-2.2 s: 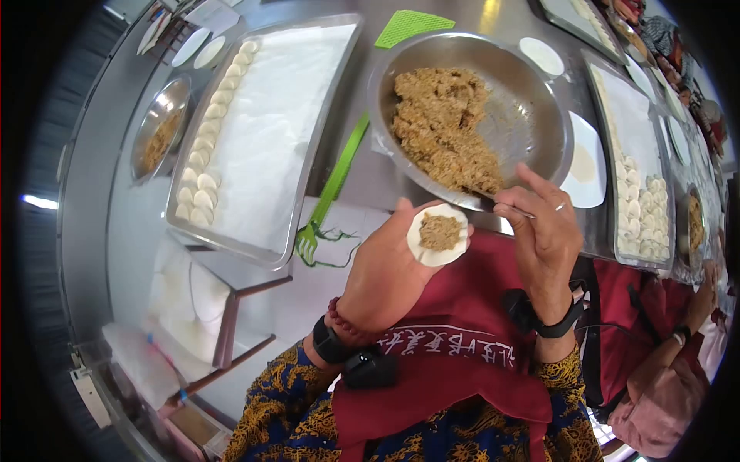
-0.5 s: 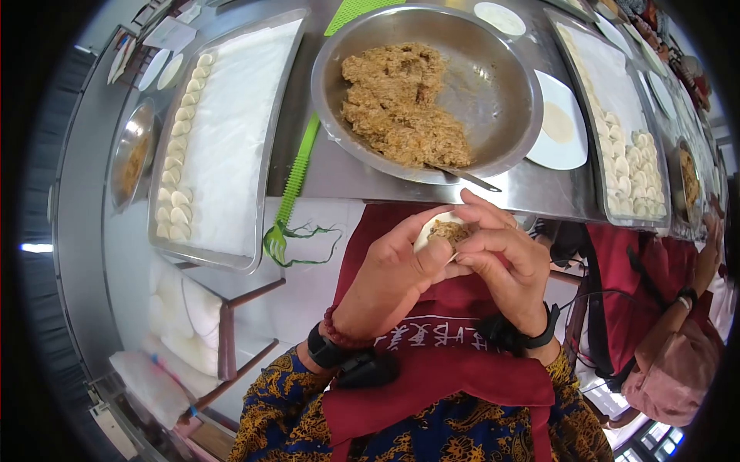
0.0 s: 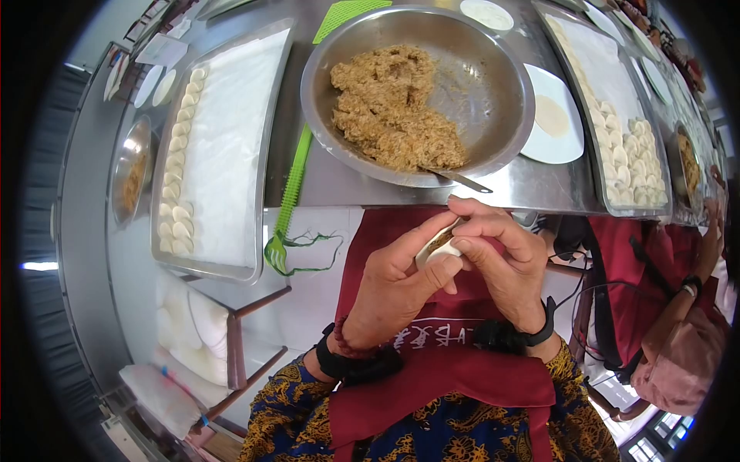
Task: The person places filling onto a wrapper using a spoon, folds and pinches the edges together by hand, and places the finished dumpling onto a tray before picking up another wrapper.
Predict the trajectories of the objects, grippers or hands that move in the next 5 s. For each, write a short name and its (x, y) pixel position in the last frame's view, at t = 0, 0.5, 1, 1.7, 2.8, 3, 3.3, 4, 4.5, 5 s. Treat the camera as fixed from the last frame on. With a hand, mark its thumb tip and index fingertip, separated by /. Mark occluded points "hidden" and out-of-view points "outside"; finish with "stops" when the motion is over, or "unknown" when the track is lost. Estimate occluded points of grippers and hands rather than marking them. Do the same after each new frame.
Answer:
white dumpling wrapper with filling: (441, 245) (444, 235) (446, 225) (453, 226) (451, 249) (452, 262) (446, 271) (443, 264) (432, 254) (444, 263)
left hand: (455, 257)/(453, 212) (423, 238)/(436, 202) (421, 235)/(431, 194) (436, 235)/(444, 197) (448, 247)/(457, 210) (448, 254)/(462, 230) (435, 237)/(461, 226) (415, 223)/(460, 242) (409, 216)/(463, 227) (415, 217)/(466, 239)
right hand: (465, 238)/(460, 231) (458, 237)/(463, 210) (461, 234)/(443, 204) (469, 233)/(464, 215) (461, 249)/(458, 239) (462, 256)/(460, 239) (462, 262)/(452, 249) (456, 265)/(450, 252) (451, 257)/(447, 249) (449, 264)/(440, 250)

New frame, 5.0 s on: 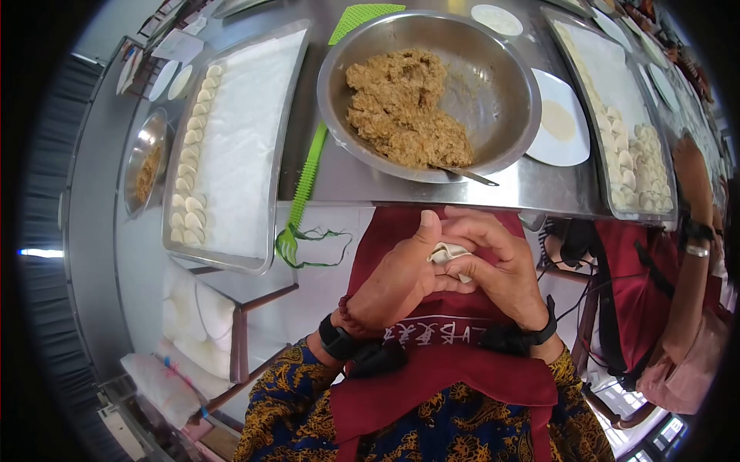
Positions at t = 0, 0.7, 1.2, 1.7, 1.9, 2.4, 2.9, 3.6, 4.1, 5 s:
white dumpling wrapper with filling: (451, 256) (459, 249) (461, 250) (465, 251) (466, 252) (467, 247) (467, 257) (461, 266) (449, 257) (464, 259)
left hand: (424, 211)/(472, 235) (432, 215)/(473, 224) (440, 219)/(473, 230) (433, 216)/(472, 226) (437, 216)/(474, 224) (446, 230)/(477, 236) (416, 206)/(474, 224) (415, 206)/(478, 222) (422, 209)/(476, 219) (451, 233)/(486, 226)
right hand: (455, 257)/(448, 244) (462, 252)/(463, 243) (460, 250)/(458, 238) (458, 248)/(456, 235) (462, 247)/(458, 243) (456, 252)/(456, 235) (459, 252)/(451, 243) (449, 259)/(441, 251) (459, 254)/(448, 245) (474, 250)/(466, 237)

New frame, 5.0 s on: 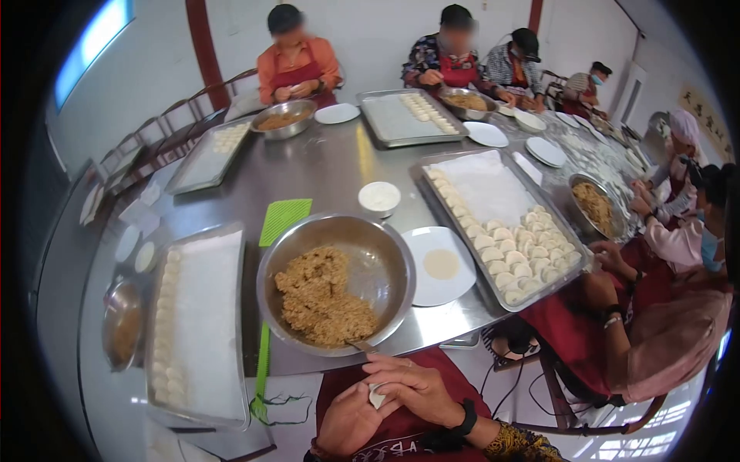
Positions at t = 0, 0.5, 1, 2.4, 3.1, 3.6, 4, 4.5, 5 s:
white dumpling wrapper with filling: (377, 396) (377, 395) (381, 394) hidden (403, 388) (496, 227) (490, 212) (483, 213) (484, 219)
left hand: (362, 383)/(387, 371) (392, 396)/(394, 381) (362, 384)/(384, 371) (363, 377)/(400, 378) (354, 368)/(401, 377) (344, 385)/(372, 380) stops
right hand: (381, 389)/(373, 383) (386, 394)/(376, 377) (393, 390)/(385, 372) (390, 420)/(385, 411) (416, 378)/(409, 376) (495, 219)/(491, 220) (489, 201)/(486, 204) (483, 207)/(476, 206) (487, 213)/(477, 214)

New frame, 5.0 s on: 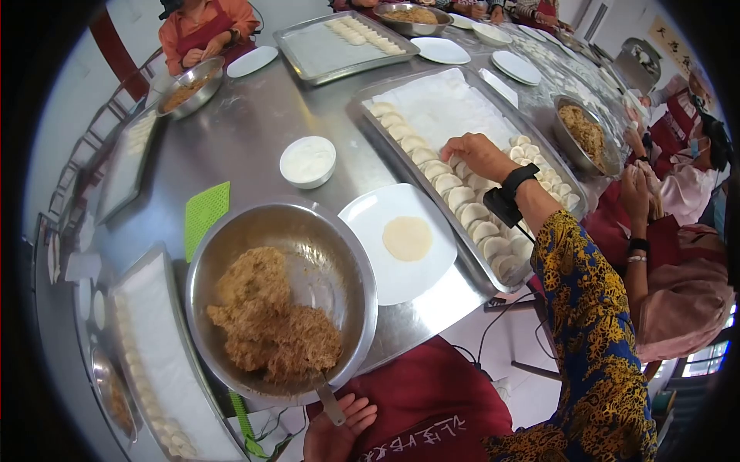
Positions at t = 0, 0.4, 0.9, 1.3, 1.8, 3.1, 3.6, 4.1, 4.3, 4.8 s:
white dumpling wrapper with filling: (456, 161) (460, 165) (465, 172) stops
round white dumpling wrapper: (407, 238) (407, 238) (402, 236) (406, 246) (384, 385) (306, 416) (301, 415) (297, 419) (298, 423) (301, 425)
flat metal filling spoon: (330, 401) (330, 401) (330, 401) (330, 401) (330, 401) (297, 353) (318, 372) (329, 387) (313, 420) (328, 443)
left hand: (329, 411)/(353, 396) (330, 410)/(355, 399) (330, 412)/(356, 401) (333, 409)/(361, 397) (335, 404)/(376, 392) (268, 415)/(299, 396) (258, 415)/(287, 391) (256, 421)/(285, 398) (254, 425)/(283, 403) (258, 428)/(290, 408)
right hand: (459, 154)/(445, 156) (449, 186)/(436, 173) (407, 258)/(409, 249) (426, 243)/(420, 246) (401, 381)/(394, 381) (315, 355)/(309, 344) (332, 370)/(325, 366) (346, 384)/(338, 373) (350, 434)/(344, 412) outside/(358, 460)

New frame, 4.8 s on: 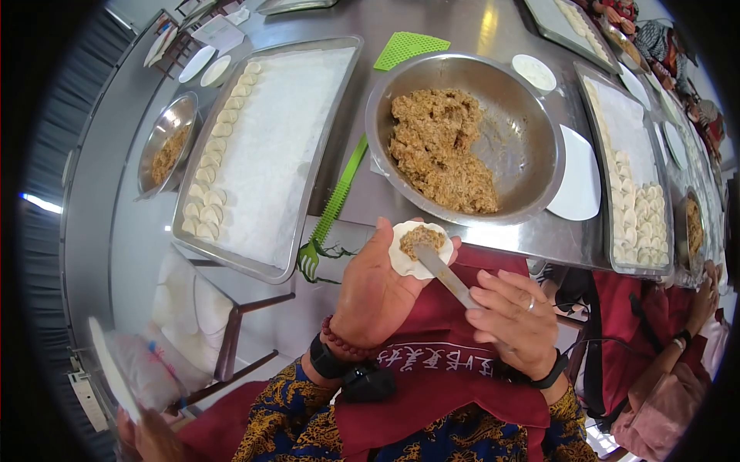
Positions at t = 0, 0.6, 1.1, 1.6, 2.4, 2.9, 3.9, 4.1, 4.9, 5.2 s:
round white dumpling wrapper: (420, 249) (425, 250) (428, 251) (441, 258) (463, 276) (464, 282) (463, 271) (462, 277) (468, 280) (475, 278)
flat metal filling spoon: (449, 278) (456, 281) (520, 245) (497, 224) stops
left hand: (381, 220)/(433, 221) (383, 221)/(435, 222) (391, 217)/(440, 218) (394, 221)/(451, 226) (421, 234)/(476, 244) (487, 305)/(484, 262) (464, 278)/(477, 249) (465, 284)/(480, 255) (473, 289)/(481, 247) (472, 287)/(483, 249)
right hand: (466, 333)/(470, 313) (478, 336)/(482, 318) (530, 294)/(536, 274) (498, 237)/(506, 220) (488, 296)/(489, 292) (485, 287)/(483, 282) (488, 282)/(494, 263) (486, 285)/(492, 263) (499, 278)/(484, 265) (499, 279)/(492, 269)

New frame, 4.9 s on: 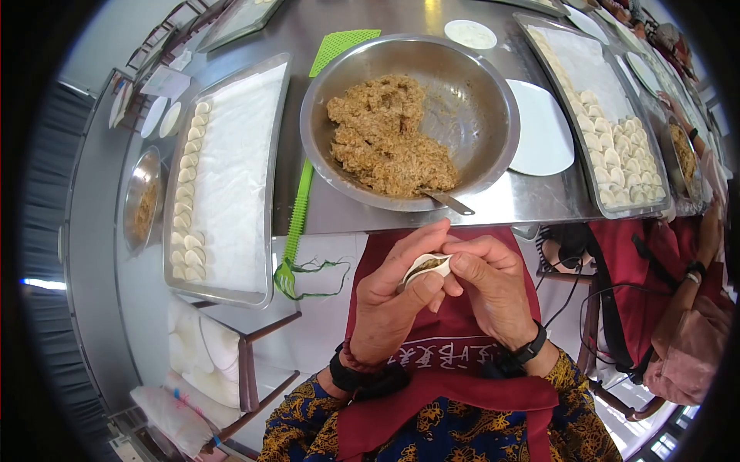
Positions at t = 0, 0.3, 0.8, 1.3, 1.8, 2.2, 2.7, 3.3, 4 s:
round white dumpling wrapper: (428, 268) (435, 264) (441, 272) (447, 281) (443, 275) (440, 283) (430, 279) (428, 289) (421, 272)
left hand: (435, 276)/(437, 229) (435, 274)/(440, 231) (445, 285)/(452, 244) (455, 289)/(452, 235) (432, 271)/(447, 249) (421, 261)/(450, 249) (388, 243)/(443, 251) (389, 239)/(447, 254) (392, 240)/(436, 240)
right hand: (462, 259)/(442, 248) (460, 260)/(450, 251) (455, 271)/(453, 262) (460, 276)/(447, 270) (457, 271)/(453, 260) (450, 282)/(438, 267) (443, 276)/(442, 268) (442, 281)/(437, 278) (427, 277)/(422, 262)

